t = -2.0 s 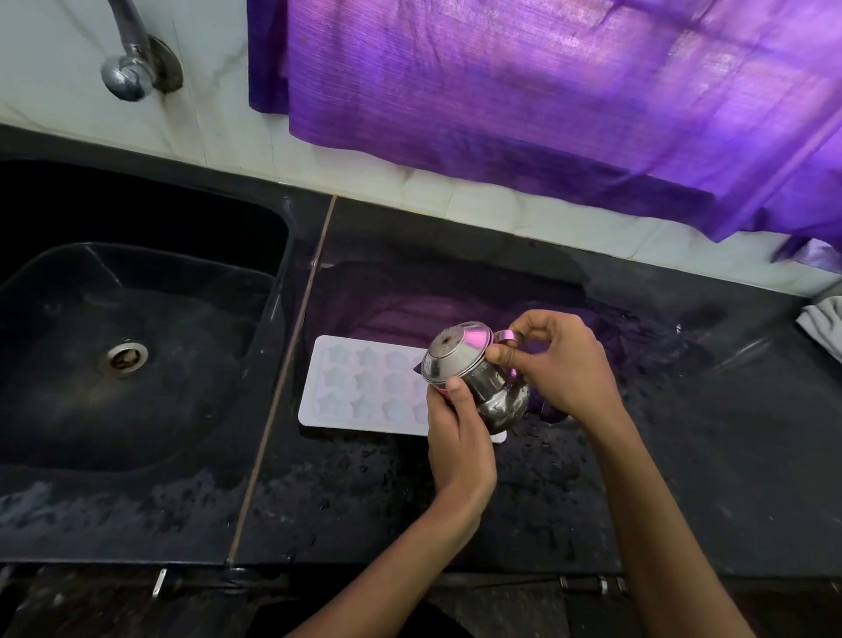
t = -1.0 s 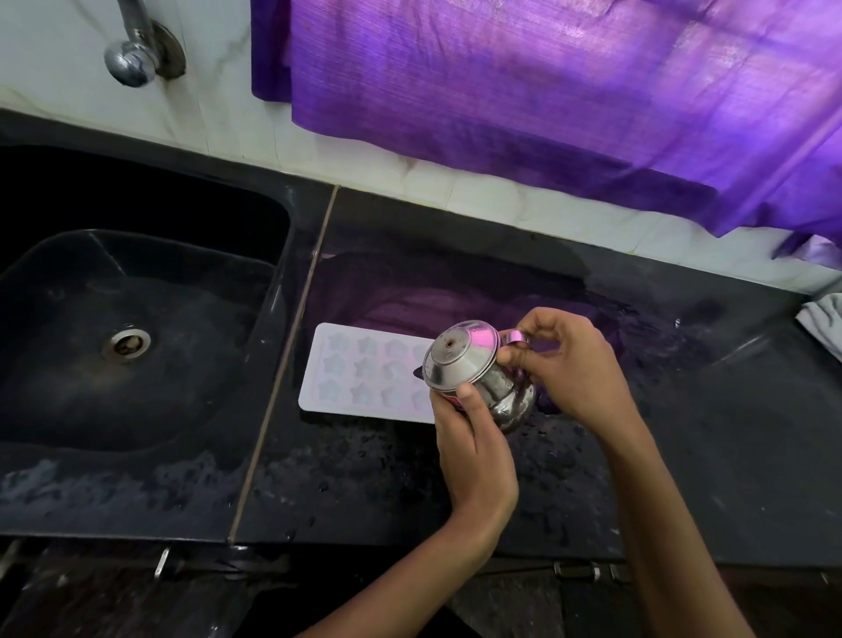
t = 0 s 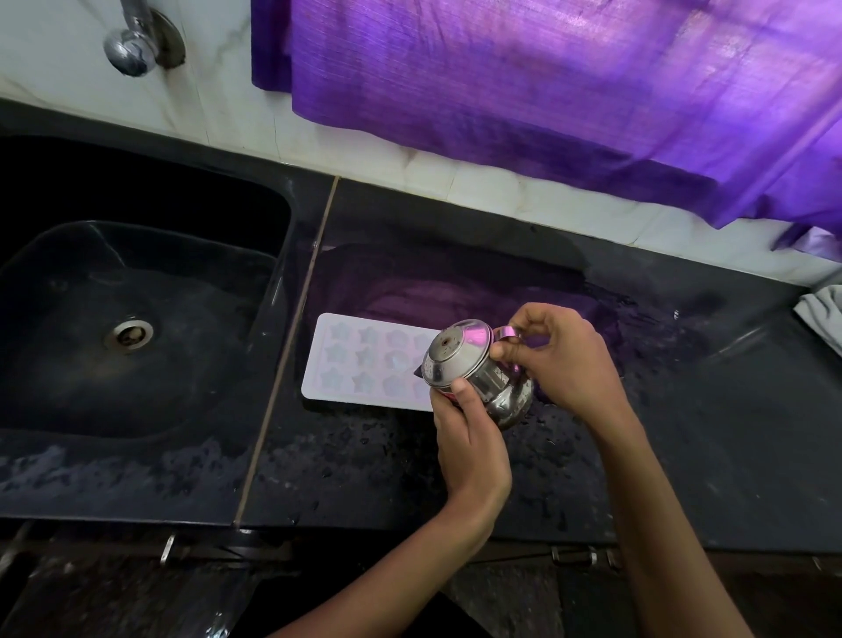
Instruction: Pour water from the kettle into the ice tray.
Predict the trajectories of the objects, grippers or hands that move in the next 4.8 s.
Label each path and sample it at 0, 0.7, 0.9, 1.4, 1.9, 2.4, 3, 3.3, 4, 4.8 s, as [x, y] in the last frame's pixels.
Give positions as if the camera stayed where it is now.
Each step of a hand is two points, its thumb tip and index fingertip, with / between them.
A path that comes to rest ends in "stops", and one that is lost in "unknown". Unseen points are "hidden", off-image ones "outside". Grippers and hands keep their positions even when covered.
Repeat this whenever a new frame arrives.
small steel kettle: [476, 371] [476, 365] [476, 358] [459, 332] [439, 315] [438, 313] [441, 311] [439, 322] [438, 335] [444, 344]
left hand: [457, 376]/[458, 359] [463, 366]/[461, 351] [467, 361]/[455, 338] [443, 330]/[443, 318] [419, 314]/[434, 312] [419, 311]/[435, 312] [424, 310]/[426, 299] [422, 323]/[427, 312] [418, 335]/[431, 329] [424, 347]/[425, 333]
right hand: [482, 348]/[506, 347] [489, 343]/[510, 345] [490, 339]/[511, 338] [468, 310]/[491, 309] [442, 288]/[463, 288] [442, 286]/[461, 284] [449, 287]/[468, 286] [445, 295]/[464, 293] [440, 306]/[462, 303] [447, 317]/[468, 315]

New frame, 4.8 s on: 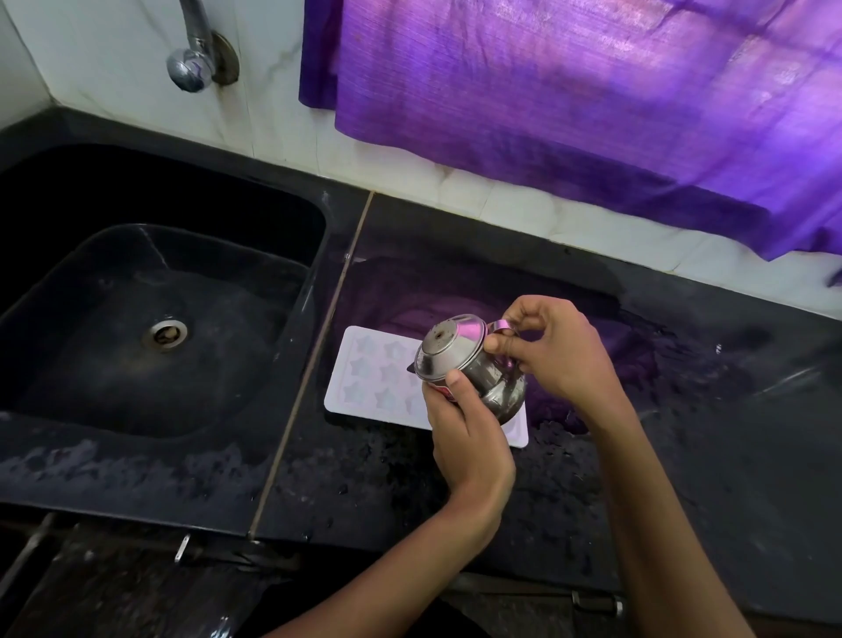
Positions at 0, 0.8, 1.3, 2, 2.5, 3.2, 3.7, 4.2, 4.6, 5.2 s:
small steel kettle: [471, 367] [469, 382] [467, 381] [453, 338] [433, 321] [430, 322] [431, 323] [432, 322] [432, 339] [431, 350]
left hand: [451, 369]/[452, 354] [442, 385]/[453, 377] [441, 384]/[448, 377] [437, 337]/[434, 326] [409, 322]/[425, 324] [404, 321]/[424, 323] [406, 322]/[426, 323] [410, 321]/[422, 317] [409, 341]/[417, 330] [404, 350]/[425, 349]
right hand: [476, 340]/[498, 339] [468, 354]/[492, 351] [467, 353]/[492, 350] [463, 310]/[483, 309] [434, 293]/[448, 289] [429, 293]/[442, 286] [431, 292]/[444, 286] [442, 293]/[450, 289] [446, 303]/[449, 307] [454, 310]/[443, 313]

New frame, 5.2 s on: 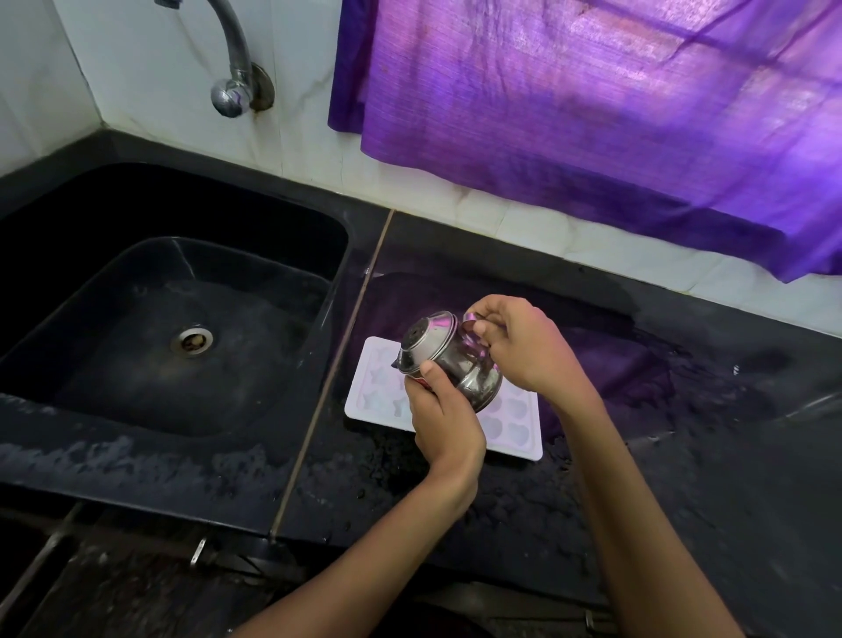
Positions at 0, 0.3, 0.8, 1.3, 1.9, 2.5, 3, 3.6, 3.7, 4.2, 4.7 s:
small steel kettle: [450, 360] [453, 360] [454, 359] [455, 362] [453, 386] [454, 384] [452, 377] [446, 317] [449, 302] [443, 256] [426, 247]
left hand: [424, 359]/[444, 360] [426, 358]/[445, 358] [430, 358]/[448, 359] [434, 366]/[439, 354] [429, 390]/[437, 380] [429, 387]/[446, 384] [433, 377]/[435, 370] [450, 314]/[415, 298] [451, 303]/[418, 284] [442, 274]/[408, 246] [425, 267]/[390, 246]
right hand: [473, 322]/[462, 325] [475, 322]/[464, 323] [482, 323]/[468, 325] [493, 331]/[472, 329] [475, 347]/[459, 345] [474, 342]/[457, 338] [489, 342]/[473, 344] [501, 315]/[486, 308] [500, 305]/[488, 297] [480, 269]/[473, 258] [457, 271]/[451, 258]

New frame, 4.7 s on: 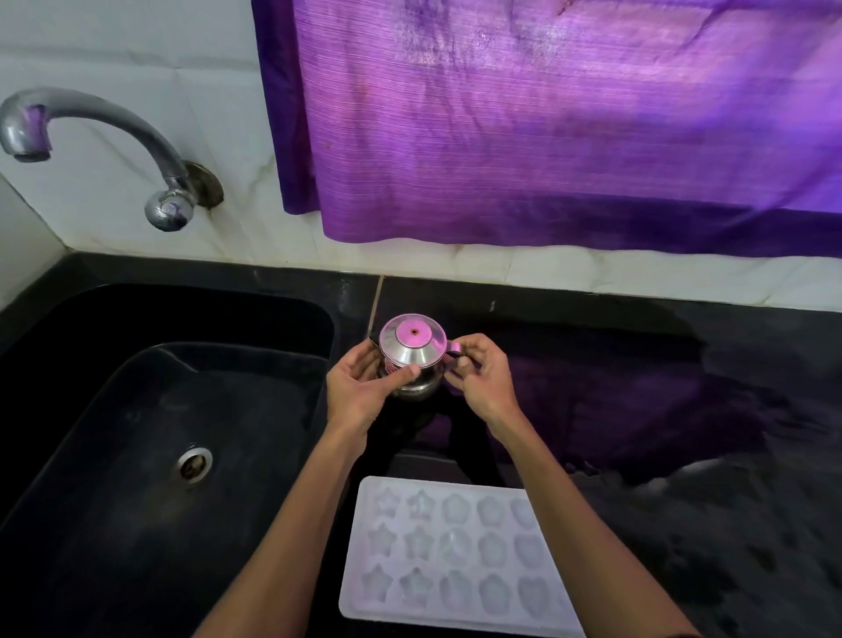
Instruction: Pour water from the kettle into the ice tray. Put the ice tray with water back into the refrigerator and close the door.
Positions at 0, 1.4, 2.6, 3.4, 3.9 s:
small steel kettle: [413, 354] [410, 375] [410, 375] hidden hidden
white ice tray: [459, 555] [473, 555] [408, 608] hidden hidden
left hand: [418, 373]/[375, 343] [345, 542]/[354, 511] outside/[262, 594] unknown
right hand: [461, 360]/[449, 352] [590, 562]/[581, 536] [533, 567]/[521, 537] outside unknown

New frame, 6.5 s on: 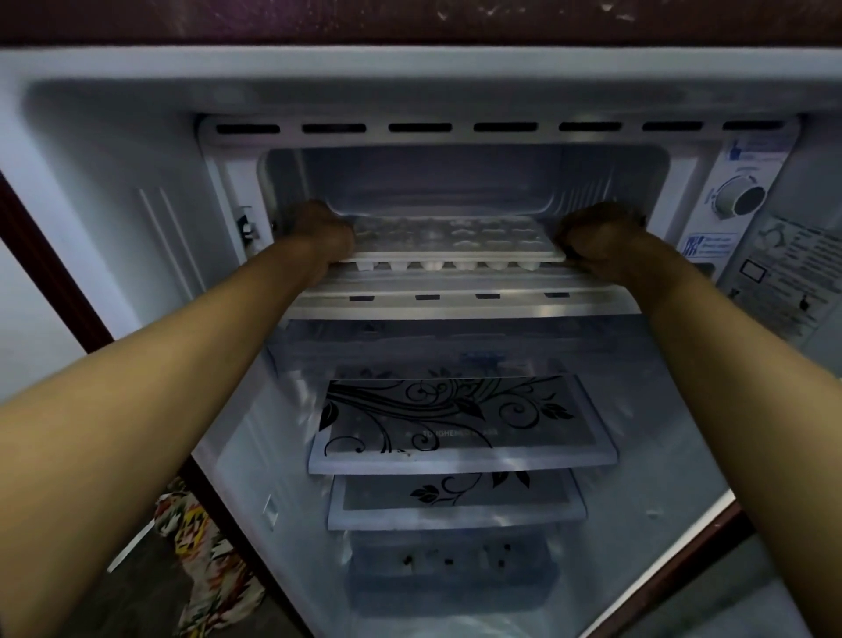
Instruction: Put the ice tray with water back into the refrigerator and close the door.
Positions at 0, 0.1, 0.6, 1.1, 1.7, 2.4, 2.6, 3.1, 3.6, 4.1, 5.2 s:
maroon refrigerator door: [750, 585] [750, 585] [750, 585] [750, 585] [750, 585] [750, 585] outside outside outside [538, 565] [538, 418]
left hand: [343, 231]/[335, 216] [346, 227]/[336, 214] [303, 350]/[278, 263] unknown
right hand: [563, 232]/[557, 246] [563, 233]/[561, 244] [536, 370]/[562, 281] unknown

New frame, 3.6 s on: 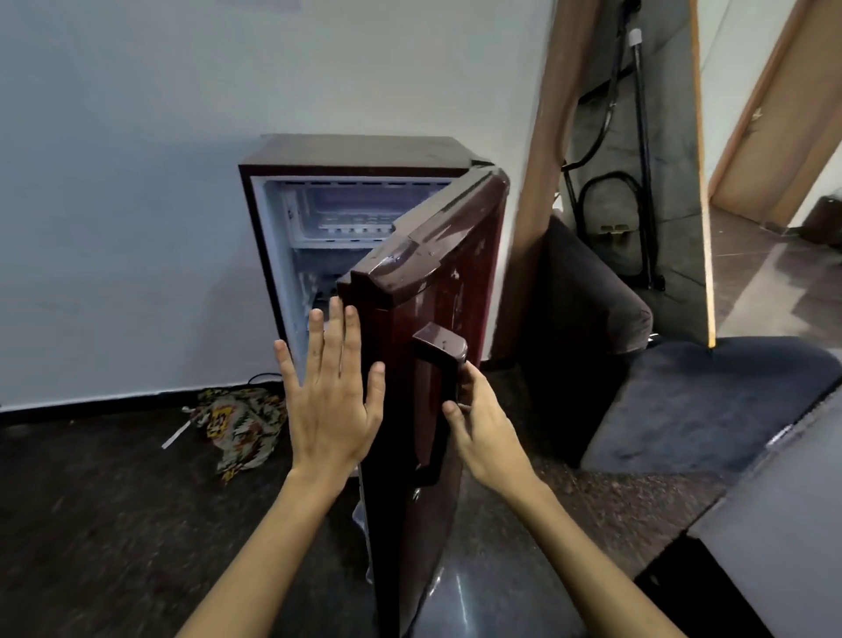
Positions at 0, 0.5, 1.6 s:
maroon refrigerator door: [428, 375] [378, 342] [397, 297]
left hand: [368, 361]/[337, 305] [254, 355]/[228, 311] [245, 295]/[221, 265]
right hand: [437, 397]/[453, 361] [295, 341]/[309, 327] [275, 280]/[275, 259]

